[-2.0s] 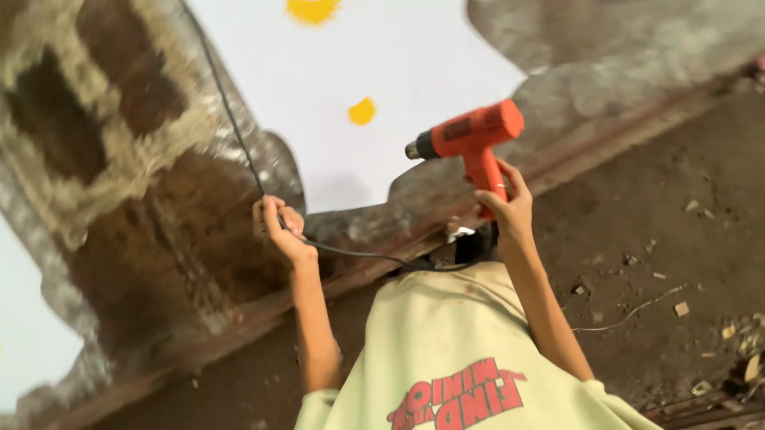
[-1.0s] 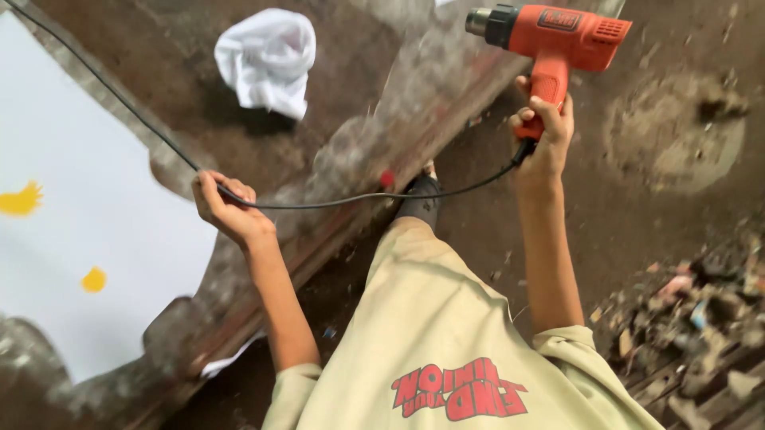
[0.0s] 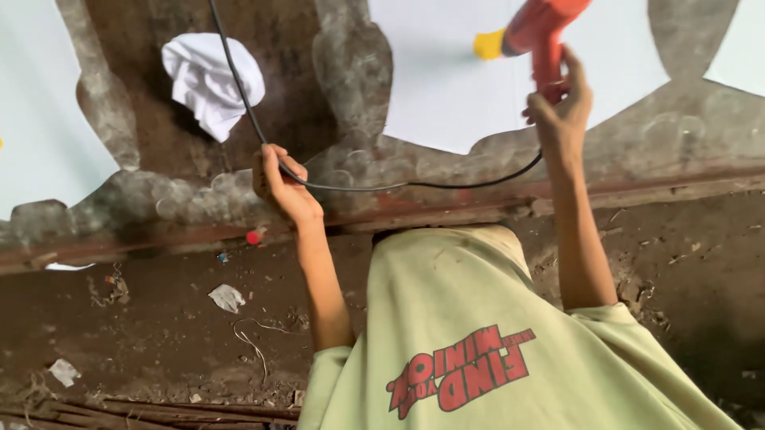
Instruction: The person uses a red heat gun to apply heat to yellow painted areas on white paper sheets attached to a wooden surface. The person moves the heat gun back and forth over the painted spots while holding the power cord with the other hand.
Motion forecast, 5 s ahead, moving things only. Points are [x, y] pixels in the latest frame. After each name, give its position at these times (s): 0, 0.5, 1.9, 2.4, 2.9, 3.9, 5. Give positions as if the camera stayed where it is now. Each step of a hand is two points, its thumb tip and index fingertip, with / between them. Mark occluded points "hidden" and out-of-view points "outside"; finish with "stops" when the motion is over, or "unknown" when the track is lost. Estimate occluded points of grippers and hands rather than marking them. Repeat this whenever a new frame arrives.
red heat gun: [544, 24] [558, 18] hidden hidden hidden outside outside
black power cord: [305, 183] [331, 159] [328, 118] [341, 129] [384, 159] [600, 159] [745, 80]
left hand: [263, 148]/[281, 157] [294, 111]/[310, 122] [294, 79]/[310, 90] [306, 87]/[321, 97] [347, 121]/[362, 130] [585, 105]/[589, 118] [726, 16]/[728, 35]

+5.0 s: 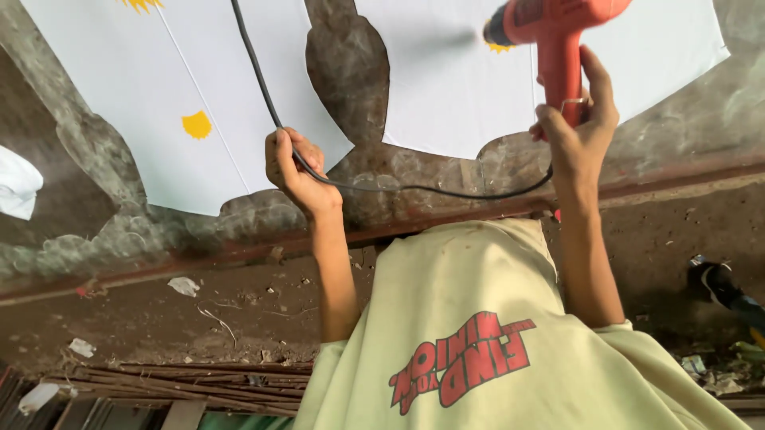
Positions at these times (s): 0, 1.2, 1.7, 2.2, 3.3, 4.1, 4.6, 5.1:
red heat gun: [559, 24] hidden hidden hidden outside outside outside outside
black power cord: [320, 179] [331, 142] [329, 132] [340, 126] [472, 177] [749, 136] outside outside
left hand: [277, 133]/[296, 144] [295, 101]/[312, 117] [298, 87]/[315, 101] [313, 71]/[330, 87] [479, 101]/[482, 122] outside outside outside

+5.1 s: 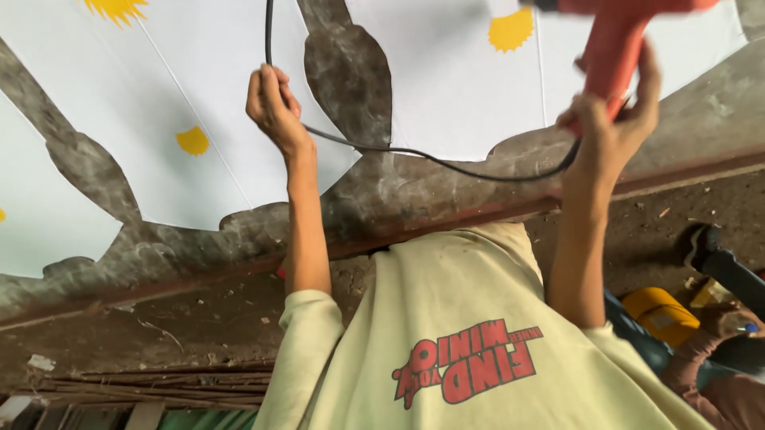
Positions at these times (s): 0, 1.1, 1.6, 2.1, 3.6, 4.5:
red heat gun: [622, 18] hidden outside outside outside outside
black power cord: [308, 129] [304, 39] [299, 47] [279, 20] [721, 119] [753, 43]
left hand: [262, 67]/[284, 88] outside/[270, 8] outside/[267, 12] [276, 43]/[289, 62] [717, 60]/[715, 86] outside

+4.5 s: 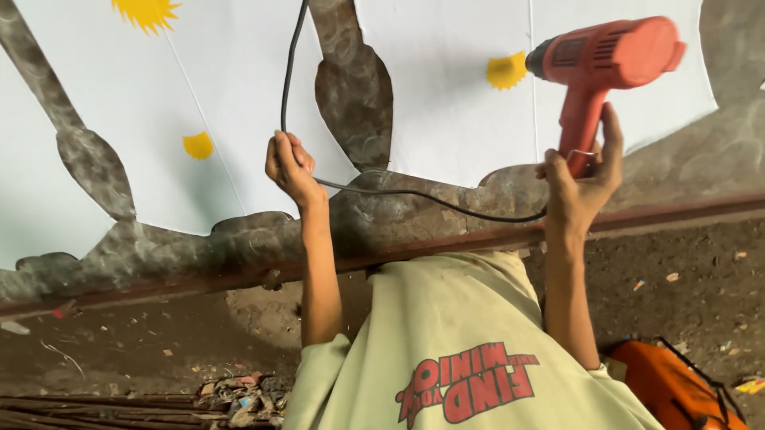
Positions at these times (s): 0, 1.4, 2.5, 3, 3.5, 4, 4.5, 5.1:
red heat gun: [598, 64] outside outside [654, 222] outside outside outside outside
black power cord: [320, 182] [304, 73] [327, 142] [395, 195] [510, 207] [650, 179] [692, 150] [661, 126]
left hand: [275, 132]/[296, 148] [265, 25]/[274, 51] [294, 91]/[311, 114] [389, 142]/[392, 168] [494, 157]/[500, 168] [642, 130]/[640, 151] [677, 93]/[676, 121] [637, 74]/[643, 100]
right hand: [552, 153]/[605, 101] outside [578, 53]/outside [604, 276]/[644, 249] outside outside outside outside

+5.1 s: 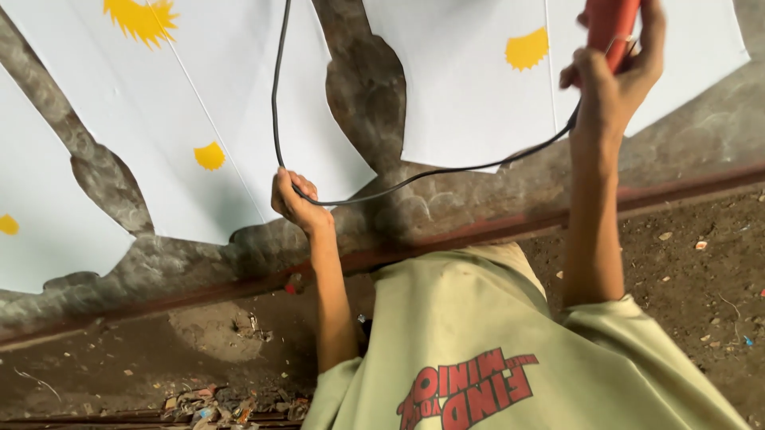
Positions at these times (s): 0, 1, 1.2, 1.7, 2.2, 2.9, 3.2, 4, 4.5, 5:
red heat gun: [612, 21] outside outside outside [701, 68] outside outside outside outside outside
black power cord: [317, 203] [343, 172] [348, 174] [349, 172] [339, 181] [421, 244] [529, 245] [729, 154] [752, 114] [678, 85]
left hand: [278, 168]/[296, 185] [323, 146]/[329, 162] [325, 144]/[329, 163] [327, 144]/[330, 163] [321, 155]/[324, 183] [408, 202]/[402, 229] [531, 197]/[524, 221] [727, 94]/[714, 133] [726, 69]/[706, 87] [662, 25]/[650, 59]
right hand: [585, 62]/outside outside outside outside unknown

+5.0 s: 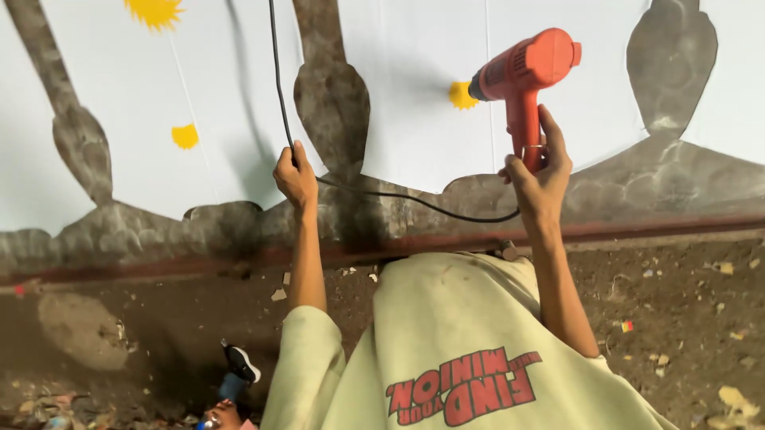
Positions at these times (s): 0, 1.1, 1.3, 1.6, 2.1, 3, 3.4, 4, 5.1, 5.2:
red heat gun: [524, 74] outside outside outside outside outside outside outside outside outside
black power cord: [323, 182] [327, 163] [328, 165] [325, 165] [333, 165] [509, 151] [586, 136] [596, 128] [574, 103] [574, 101]
left hand: [296, 140]/[298, 161] [305, 148]/[311, 167] [306, 149]/[312, 167] [304, 149]/[310, 168] [312, 148]/[311, 161] [496, 118]/[495, 144] [575, 99]/[573, 126] [583, 94]/[588, 118] [549, 80]/[555, 98] [547, 81]/[553, 97]

